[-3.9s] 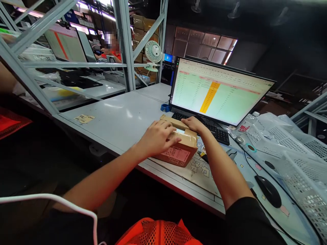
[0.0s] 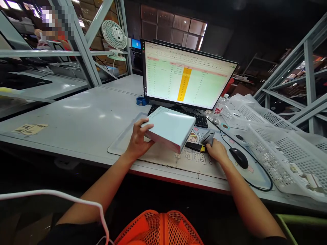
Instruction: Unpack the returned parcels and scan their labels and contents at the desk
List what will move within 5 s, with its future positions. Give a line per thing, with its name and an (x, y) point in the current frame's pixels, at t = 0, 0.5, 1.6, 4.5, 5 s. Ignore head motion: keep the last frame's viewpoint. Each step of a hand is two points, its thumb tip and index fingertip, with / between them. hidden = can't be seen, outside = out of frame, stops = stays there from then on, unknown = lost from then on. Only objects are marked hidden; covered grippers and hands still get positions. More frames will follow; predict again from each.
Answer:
light blue beauty box: (170, 128) (178, 137) (147, 128) hidden hidden
left hand: (156, 137)/(153, 126) (158, 139)/(166, 135) (145, 145)/(136, 135) outside outside

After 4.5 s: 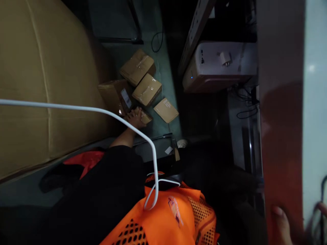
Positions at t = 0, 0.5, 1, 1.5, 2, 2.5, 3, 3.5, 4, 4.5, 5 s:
taped cardboard parcel marked 2348: (142, 118) (147, 113) hidden outside outside outside outside outside outside outside outside
left hand: (147, 125)/(139, 109) (109, 109)/(117, 85) unknown

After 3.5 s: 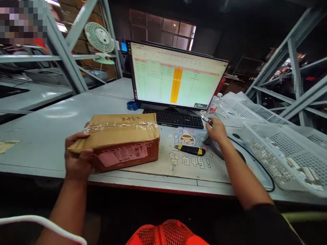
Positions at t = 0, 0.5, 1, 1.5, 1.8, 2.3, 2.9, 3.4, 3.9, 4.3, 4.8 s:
taped cardboard parcel marked 2348: (129, 140) (123, 141) (126, 142) (144, 140) (143, 141) (144, 141) (133, 137) (127, 154) (128, 150) (127, 153) (120, 165)
black and yellow utility knife: (191, 150) (191, 150) (186, 149) (186, 131) (187, 134) (191, 149) (201, 163) (189, 155) (178, 160) (188, 163) (187, 155)
right hand: (206, 125)/(208, 120) (191, 126)/(191, 124) (182, 152)/(182, 145) (180, 131)/(178, 129) (177, 134)/(179, 131) (178, 128)/(181, 139) (191, 141)/(190, 151) (177, 134)/(177, 140) (165, 137)/(167, 144) (173, 142)/(175, 145) (101, 124)/(107, 125)

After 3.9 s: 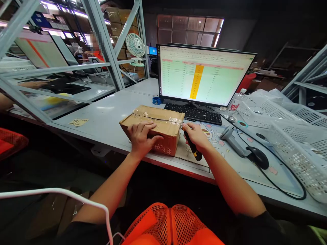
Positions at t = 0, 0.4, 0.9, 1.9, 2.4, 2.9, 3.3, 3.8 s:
taped cardboard parcel marked 2348: (153, 129) (153, 130) (148, 137) (155, 133) (154, 131) (151, 136) (151, 132) (152, 131)
black and yellow utility knife: (192, 144) (202, 148) (201, 143) (201, 136) (199, 138) (195, 142) stops
left hand: (163, 135)/(156, 126) (165, 134)/(156, 127) (161, 130)/(155, 130) (159, 125)/(161, 117) (150, 108)/(149, 109) (156, 110)/(155, 115) (140, 104)/(151, 109) (137, 121)/(151, 123)
right hand: (182, 124)/(183, 131) (189, 128)/(191, 132) (136, 109)/(139, 111) (199, 136)/(198, 131) (167, 133)/(169, 133) (165, 152)/(157, 142) (169, 117)/(161, 121) (173, 120)/(165, 125)

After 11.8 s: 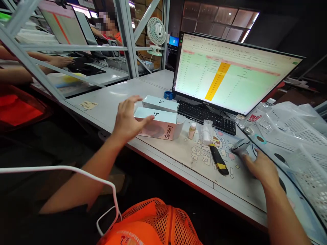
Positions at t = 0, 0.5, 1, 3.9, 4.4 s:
grey barcode scanner: (243, 151) (254, 154) (282, 181) (248, 160) (249, 160)
light blue beauty box: (157, 124) (161, 143) (188, 174) hidden hidden
left hand: (155, 121)/(145, 103) (143, 149)/(143, 144) (159, 171)/(168, 182) unknown
right hand: (243, 153)/(254, 149) (246, 156)/(250, 160) (267, 192)/(260, 178) (244, 167)/(252, 166) (248, 167)/(250, 169)

